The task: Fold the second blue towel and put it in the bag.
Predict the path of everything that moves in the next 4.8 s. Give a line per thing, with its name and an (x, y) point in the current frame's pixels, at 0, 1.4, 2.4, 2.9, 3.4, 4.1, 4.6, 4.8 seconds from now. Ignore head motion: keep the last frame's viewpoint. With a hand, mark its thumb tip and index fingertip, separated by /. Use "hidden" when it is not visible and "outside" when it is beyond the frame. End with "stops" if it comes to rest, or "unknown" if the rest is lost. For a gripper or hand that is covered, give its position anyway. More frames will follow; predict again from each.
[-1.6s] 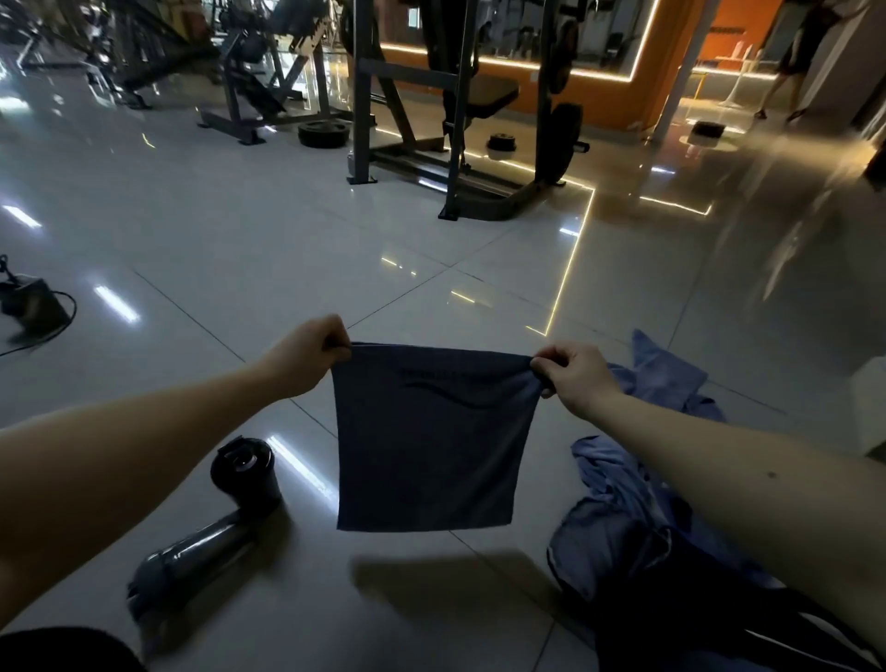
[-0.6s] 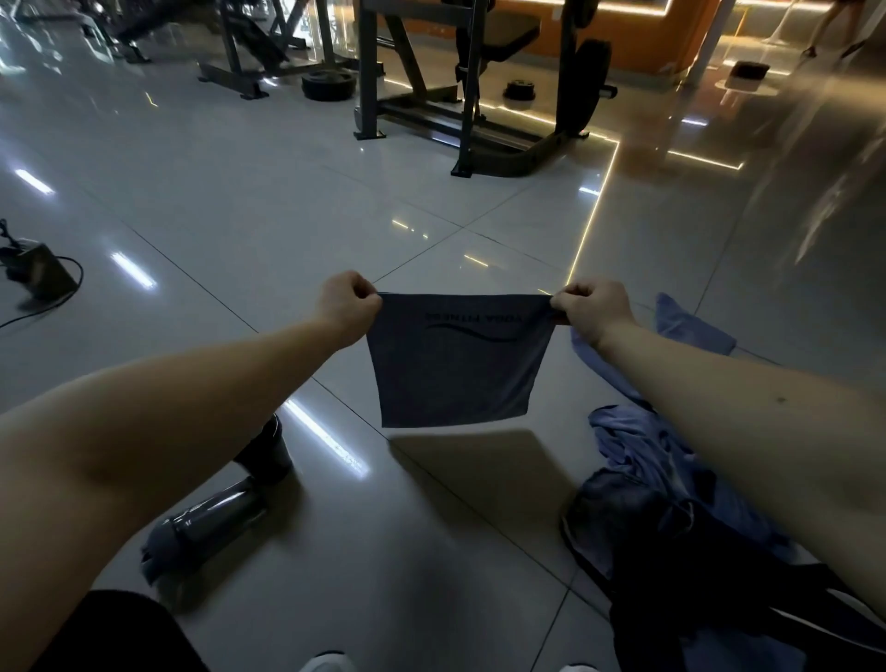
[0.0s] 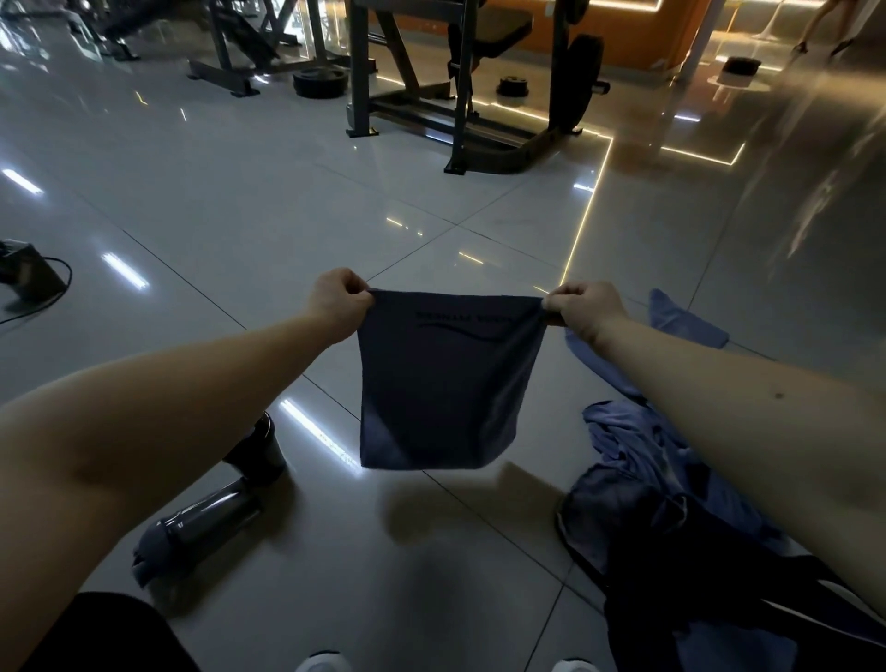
blue towel: (443, 377) (450, 497) (450, 492) (442, 489) (438, 491) (406, 492) (397, 499) (393, 497)
left hand: (366, 293)/(365, 294) (383, 459)/(380, 463) (446, 490)/(424, 451) (522, 543)/(501, 506) (502, 528)/(494, 518) (389, 504)/(386, 506) (371, 522)/(364, 523) (368, 527)/(359, 519)
right hand: (543, 308)/(543, 309) (519, 449)/(522, 455) (506, 503)/(525, 502) (503, 500)/(509, 505) (507, 469)/(513, 478) (408, 446)/(405, 452) (378, 457)/(385, 457) (389, 464)/(390, 458)

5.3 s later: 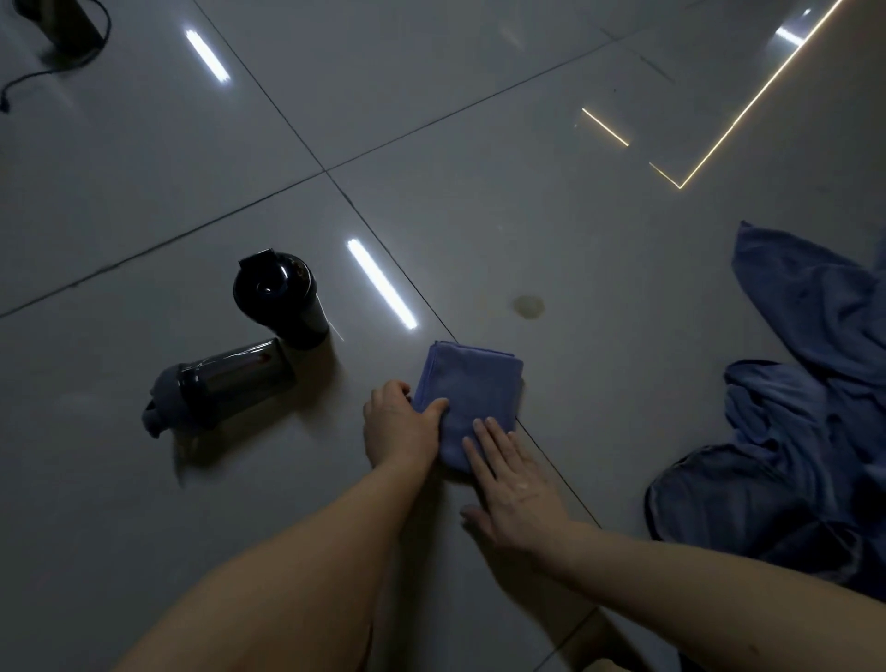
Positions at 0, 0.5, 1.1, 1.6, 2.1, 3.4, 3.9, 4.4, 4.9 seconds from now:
blue towel: (471, 396) (469, 404) (473, 400) (615, 412) outside outside outside outside outside
navy duffel bag: (789, 651) (789, 651) (789, 651) (789, 651) (789, 651) outside outside outside outside
left hand: (441, 398)/(409, 392) (441, 399)/(408, 391) (450, 395)/(430, 393) (625, 425)/(608, 391) outside outside outside outside outside
right hand: (462, 511)/(477, 447) (483, 429)/(497, 377) (486, 417)/(498, 413) (648, 418)/(647, 407) outside outside outside outside outside

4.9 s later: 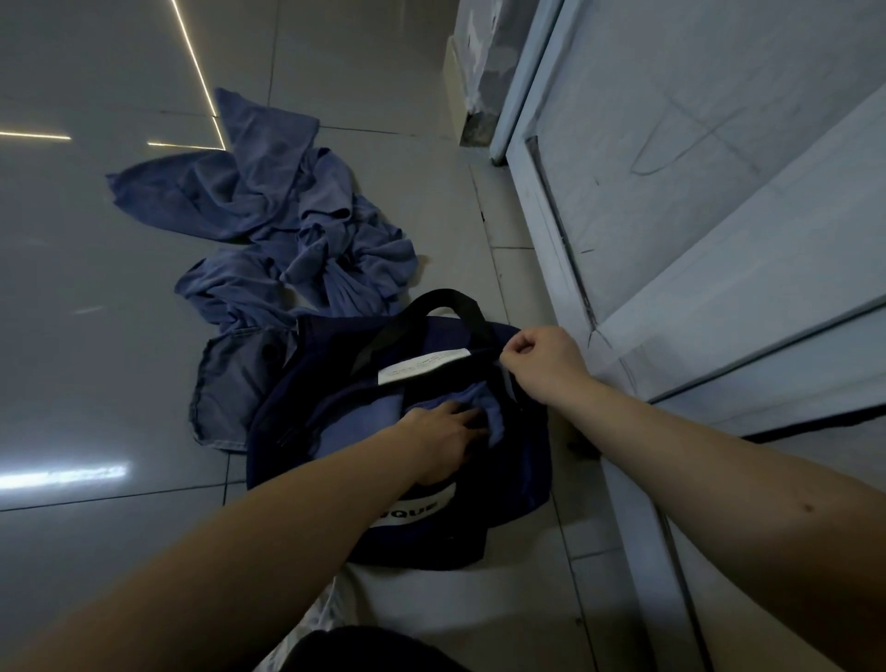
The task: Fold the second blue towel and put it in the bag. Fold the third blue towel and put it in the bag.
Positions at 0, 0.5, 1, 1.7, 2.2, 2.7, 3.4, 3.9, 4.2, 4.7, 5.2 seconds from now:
blue towel: (478, 410) (463, 418) (465, 422) (472, 431) (472, 431) (472, 431) hidden hidden hidden hidden hidden
blue towel: hidden hidden hidden (275, 233) (273, 240) (209, 209) outside outside outside outside hidden
navy duffel bag: (401, 432) (405, 436) (401, 433) (394, 452) (302, 395) stops
left hand: (473, 449)/(480, 438) (495, 403)/(477, 411) (462, 455)/(464, 457) (270, 346)/(257, 385) (209, 317)/(214, 321) (235, 255)/(213, 235) outside outside outside unknown
right hand: (506, 352)/(504, 357) (506, 385)/(507, 384) (502, 388)/(506, 388) (344, 325)/(346, 336) (274, 287)/(277, 261) (219, 193)/(217, 204) outside outside outside outside unknown

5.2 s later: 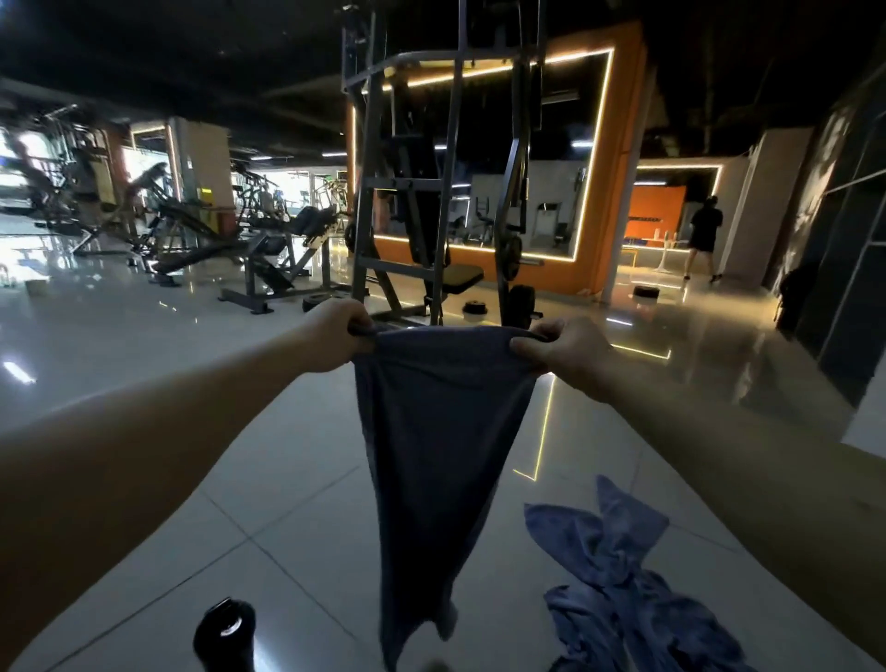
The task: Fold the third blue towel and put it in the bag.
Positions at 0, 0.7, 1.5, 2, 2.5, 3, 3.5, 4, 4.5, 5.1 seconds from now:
blue towel: (436, 464) (432, 508) (434, 419) (420, 588) outside (417, 651) (419, 649) (418, 640) (413, 587) (410, 564)
left hand: (369, 345)/(370, 335) (367, 383)/(356, 389) (381, 341)/(385, 355) (356, 593)/(351, 600) (348, 655)/(340, 666) (359, 582)/(355, 589) (374, 600)/(372, 603) (362, 577)/(359, 579) (360, 543)/(354, 542) (354, 524)/(349, 521)
right hand: (514, 343)/(519, 350) (509, 365)/(506, 372) (525, 362)/(518, 364) (534, 602)/(532, 607) (510, 643)/(517, 652) (474, 572)/(475, 583) (455, 574)/(453, 579) (467, 570)/(464, 573) (471, 540)/(469, 538) (484, 547)/(485, 549)

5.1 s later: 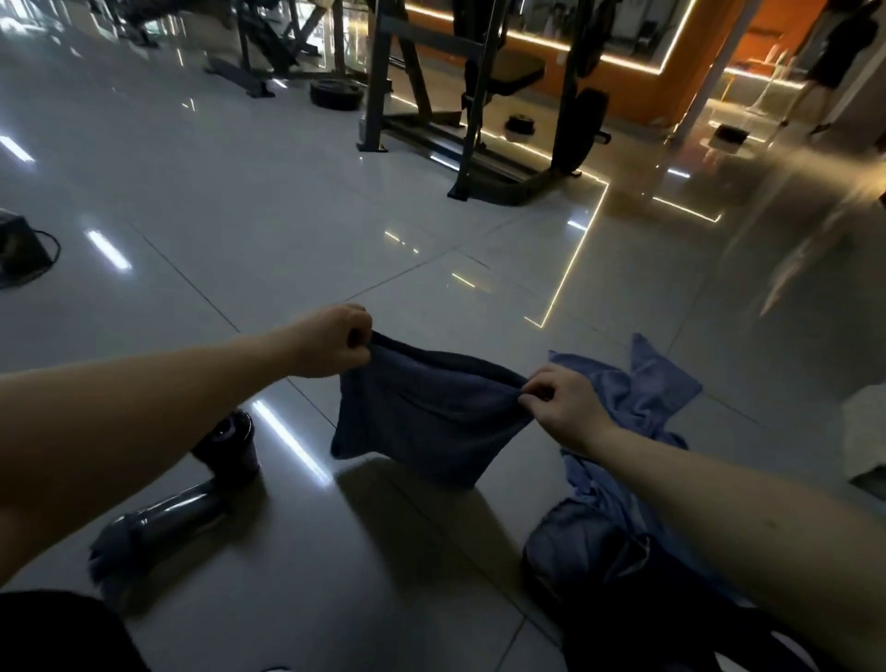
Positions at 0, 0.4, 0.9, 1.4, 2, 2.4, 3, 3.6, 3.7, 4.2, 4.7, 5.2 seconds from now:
blue towel: (429, 409) (408, 430) (424, 433) (429, 435) (430, 433) (446, 348) (428, 507) (424, 522) (424, 521) (421, 519) (425, 520) (428, 522)
left hand: (361, 353)/(355, 349) (353, 355)/(348, 354) (357, 355)/(359, 352) (357, 358)/(358, 355) (366, 341)/(365, 340) (365, 278)/(363, 278) (335, 536)/(343, 528) (364, 480)/(356, 484) (362, 471)/(359, 475) (370, 465)/(363, 456) (402, 508)/(390, 470) (403, 517)/(400, 482)
right hand: (520, 399)/(521, 402) (518, 404)/(519, 407) (533, 410)/(533, 415) (532, 403)/(534, 409) (538, 400)/(541, 406) (548, 318)/(555, 328) (515, 557)/(516, 554) (497, 509)/(505, 510) (498, 500)/(502, 503) (485, 490)/(496, 487) (460, 539)/(467, 498) (488, 508)/(494, 487)

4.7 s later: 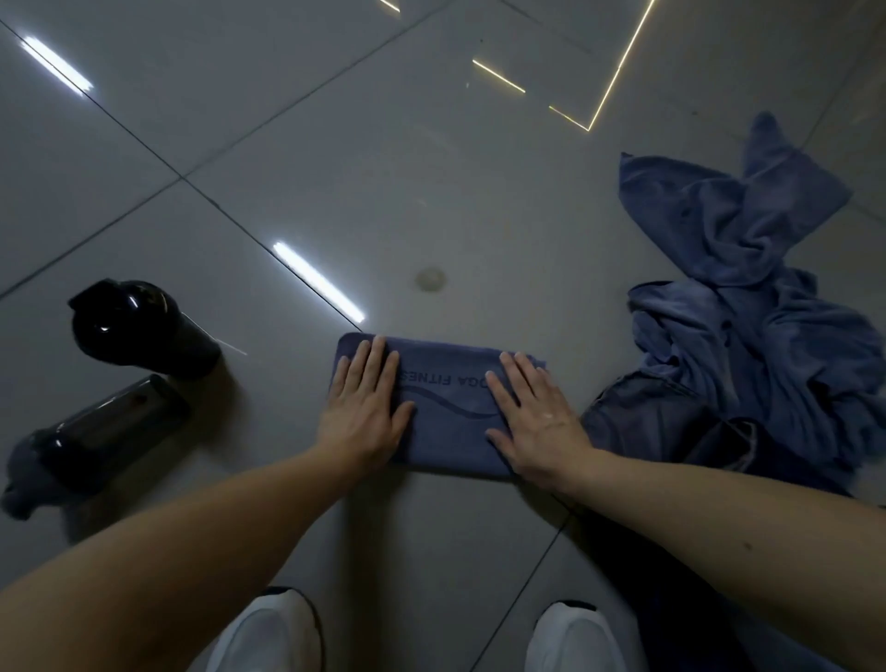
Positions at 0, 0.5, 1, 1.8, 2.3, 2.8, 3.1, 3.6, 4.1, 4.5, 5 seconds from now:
blue towel: (443, 407) (447, 408) (432, 406) (429, 407) (417, 406) (391, 409) (379, 409) (374, 393) (377, 391) (378, 389) (395, 400)
left hand: (410, 397)/(391, 347) (412, 407)/(406, 361) (524, 472)/(526, 451) (505, 508)/(513, 486) (487, 462)/(480, 450) (356, 440)/(352, 426) (333, 444)/(322, 419) (343, 412)/(329, 429) (342, 366)/(330, 391) (339, 353)/(330, 362) (380, 383)/(362, 337)
right hand: (489, 429)/(497, 375) (526, 389)/(534, 358) (523, 376)/(534, 362) (521, 380)/(533, 377) (499, 370)/(501, 366) (384, 343)/(388, 349) (345, 337)/(364, 348) (388, 440)/(388, 389) (378, 464)/(376, 397) (375, 474)/(376, 399) (399, 405)/(402, 352)

